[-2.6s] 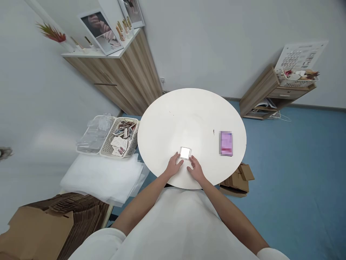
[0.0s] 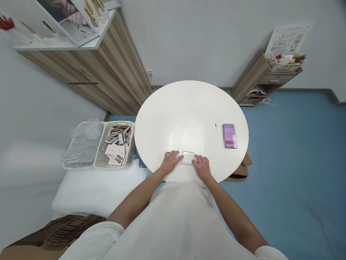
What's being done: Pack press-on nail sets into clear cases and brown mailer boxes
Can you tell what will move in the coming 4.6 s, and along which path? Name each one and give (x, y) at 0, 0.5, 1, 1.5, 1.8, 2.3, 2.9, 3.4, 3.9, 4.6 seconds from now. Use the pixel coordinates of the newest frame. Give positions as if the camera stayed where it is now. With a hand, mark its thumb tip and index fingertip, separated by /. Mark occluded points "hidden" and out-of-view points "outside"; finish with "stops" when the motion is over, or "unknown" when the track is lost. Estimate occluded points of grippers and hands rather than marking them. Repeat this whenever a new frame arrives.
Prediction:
white foam wrapping sheet: (188, 149) (187, 148) (186, 156) (185, 158) (185, 152) (184, 152) (185, 151) (185, 152) (184, 162) (182, 157)
left hand: (174, 161)/(182, 157) (184, 167)/(185, 161) (181, 175)/(182, 168) (181, 175)/(181, 170) (182, 167)/(182, 166) (176, 155)/(176, 157) (175, 156)/(178, 153) (180, 167)/(182, 157) (180, 175)/(181, 169) (170, 160)/(167, 164)
right hand: (199, 164)/(193, 163) (191, 166)/(190, 162) (189, 175)/(190, 172) (189, 175)/(190, 172) (190, 166)/(191, 166) (192, 155)/(190, 156) (196, 157)/(191, 157) (190, 166)/(189, 159) (190, 177)/(189, 172) (195, 156)/(194, 157)

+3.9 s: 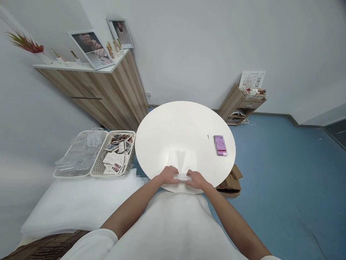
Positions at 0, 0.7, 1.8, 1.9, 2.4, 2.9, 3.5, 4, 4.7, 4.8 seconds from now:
white foam wrapping sheet: (182, 168) (180, 165) (182, 164) (181, 164) (178, 162) (173, 163) (176, 162) stops
left hand: (179, 181)/(179, 175) (169, 168)/(166, 171) (180, 183)/(186, 171) (181, 182)/(187, 170) (180, 184)/(185, 170) (170, 170)/(159, 166) (174, 170)/(173, 170) (175, 173)/(178, 169) (179, 173)/(181, 163) (179, 173)/(179, 163)
right hand: (188, 183)/(188, 178) (191, 164)/(191, 165) (194, 169)/(195, 169) (194, 168)/(195, 169) (188, 172)/(185, 167) (182, 173)/(180, 167) (179, 174)/(177, 167) (179, 167)/(179, 166) (179, 174)/(176, 161) (179, 174)/(176, 162)

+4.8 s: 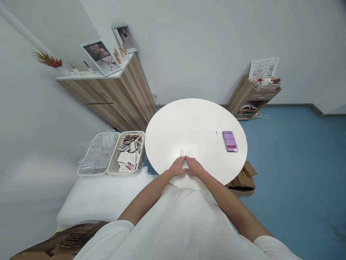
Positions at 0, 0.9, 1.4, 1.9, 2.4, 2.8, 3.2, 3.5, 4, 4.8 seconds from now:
white foam wrapping sheet: (186, 157) (186, 163) (186, 161) (186, 161) (161, 148) (156, 145) stops
left hand: (188, 170)/(188, 160) (183, 167)/(182, 161) (182, 166)/(178, 163) (183, 165)/(181, 164) (159, 156)/(156, 153) (155, 153)/(151, 149) (155, 153)/(150, 149) (154, 169)/(152, 165) (134, 206)/(131, 200) outside
right hand: (188, 171)/(184, 159) (189, 160)/(186, 158) (195, 162)/(195, 156) (191, 167)/(190, 163) (163, 157)/(165, 150) (158, 153)/(160, 147) (158, 154)/(161, 146) (164, 162)/(166, 157) (148, 186)/(147, 184) (86, 245)/(83, 245)

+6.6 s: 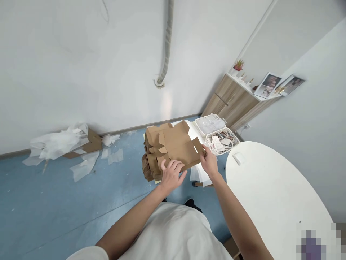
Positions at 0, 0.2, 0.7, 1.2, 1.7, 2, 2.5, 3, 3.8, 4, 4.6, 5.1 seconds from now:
brown cardboard mailer box: (179, 147) (199, 147) (267, 182) (269, 205) (265, 200) (269, 201) (265, 200) (265, 200) (255, 197) (252, 196) (254, 195) (249, 194)
left hand: (185, 170)/(185, 167) (194, 167)/(187, 153) (244, 179)/(240, 173) (254, 191)/(251, 191) (249, 187)/(247, 183) (252, 195)/(255, 185) (249, 201)/(257, 200) (254, 203)/(266, 193) (239, 193)/(245, 180) (234, 183)/(235, 177) (242, 188)/(243, 182) (239, 184)/(239, 183)
right hand: (203, 153)/(202, 145) (225, 159)/(224, 150) (301, 217)/(296, 208) (296, 238)/(287, 229) (280, 231)/(278, 226) (284, 234)/(292, 240) (290, 212)/(289, 213) (289, 214)/(284, 210) (251, 217)/(262, 205) (250, 215)/(261, 204) (242, 208)/(261, 199) (241, 209)/(256, 197)

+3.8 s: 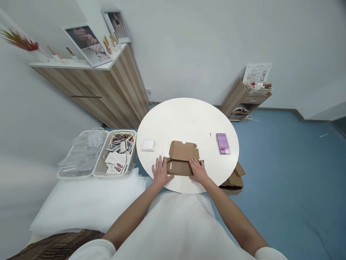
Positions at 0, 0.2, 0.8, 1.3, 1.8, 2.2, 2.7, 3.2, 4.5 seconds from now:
brown cardboard mailer box: (183, 159) (182, 159) (181, 158) (179, 162) (179, 161) (182, 160) (185, 159) (187, 158) (191, 147)
left hand: (171, 175)/(165, 159) (162, 173)/(160, 165) (168, 171)/(166, 163) (165, 168)/(166, 166) (173, 179)/(168, 158) (176, 178)/(171, 157) (181, 177)/(174, 156) (183, 176)/(175, 157) (170, 164)/(162, 156)
right hand: (191, 177)/(188, 160) (189, 177)/(188, 160) (182, 181)/(185, 157) (180, 187)/(182, 161) (183, 185)/(182, 160) (199, 170)/(204, 163) (195, 169)/(197, 163) (197, 169)/(198, 164) (191, 160)/(194, 151)

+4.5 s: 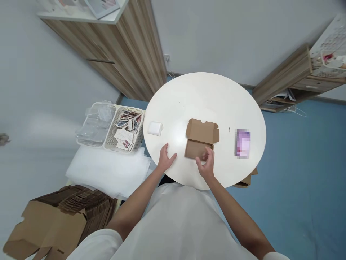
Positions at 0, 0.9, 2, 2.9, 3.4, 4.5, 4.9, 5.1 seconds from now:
white foam wrapping sheet: (155, 129) (158, 132) (198, 150) (199, 151) (199, 151) hidden hidden hidden
brown cardboard mailer box: (201, 140) (200, 140) (200, 140) (201, 139) (202, 144) (198, 156) stops
left hand: (174, 154)/(167, 143) (153, 136)/(154, 131) (196, 159)/(194, 154) (185, 126)/(189, 131) (180, 135)/(189, 137) (190, 162)/(187, 153) (188, 168)/(186, 154) (190, 165)/(187, 150)
right hand: (197, 158)/(204, 147) (162, 135)/(165, 131) (204, 158)/(200, 153) (224, 129)/(213, 132) (228, 142)/(216, 137) (211, 166)/(209, 158) (212, 169)/(210, 159) (216, 165)/(215, 153)

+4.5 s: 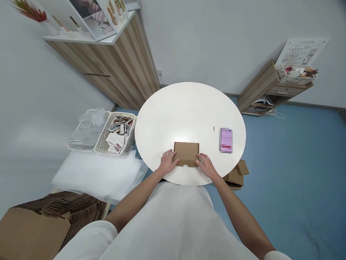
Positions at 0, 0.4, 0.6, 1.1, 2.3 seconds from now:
brown cardboard mailer box: (186, 154) (186, 153) (186, 151) (185, 146) (184, 147)
left hand: (178, 160)/(176, 152) (176, 164)/(174, 152) (178, 161)/(175, 147) (174, 147)/(173, 139) (172, 149)/(172, 144)
right hand: (197, 161)/(197, 155) (198, 163)/(197, 155) (200, 158)/(200, 149) (200, 144)/(197, 140) (198, 149)/(197, 144)

